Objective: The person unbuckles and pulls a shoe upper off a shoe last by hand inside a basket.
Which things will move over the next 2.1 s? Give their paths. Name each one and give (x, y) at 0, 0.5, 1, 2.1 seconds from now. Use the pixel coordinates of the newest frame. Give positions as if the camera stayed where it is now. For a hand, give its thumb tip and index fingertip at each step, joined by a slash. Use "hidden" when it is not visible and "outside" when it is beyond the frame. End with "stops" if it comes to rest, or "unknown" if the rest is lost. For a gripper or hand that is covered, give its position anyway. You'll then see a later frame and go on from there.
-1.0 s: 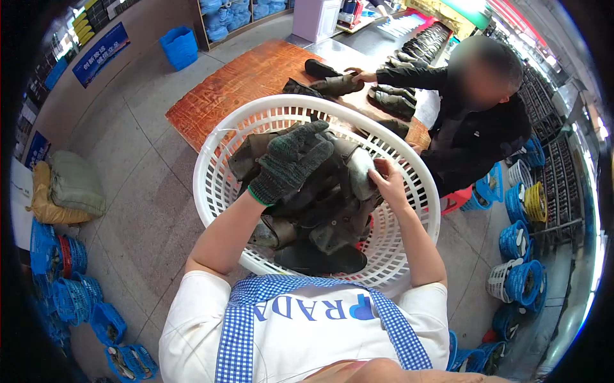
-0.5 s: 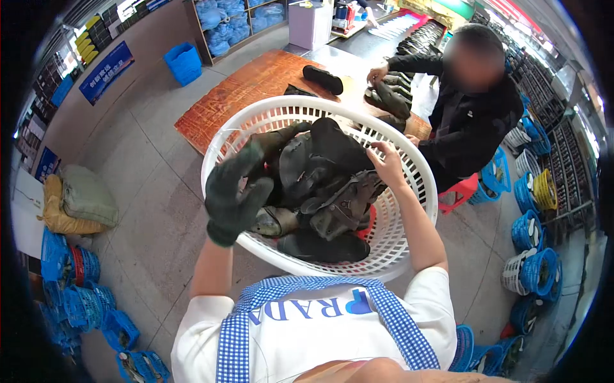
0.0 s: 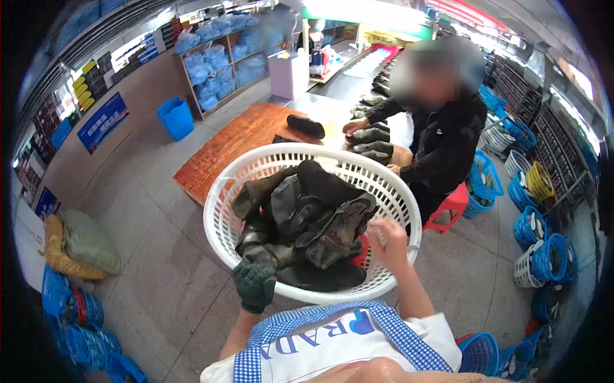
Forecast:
left hand: (275, 278)/(272, 272) (275, 268)/(272, 263) (283, 259)/(280, 255) (268, 268)/(267, 263)
right hand: (371, 231)/(372, 226) (370, 273)/(374, 280) (367, 285)/(370, 290) (367, 285)/(372, 286)

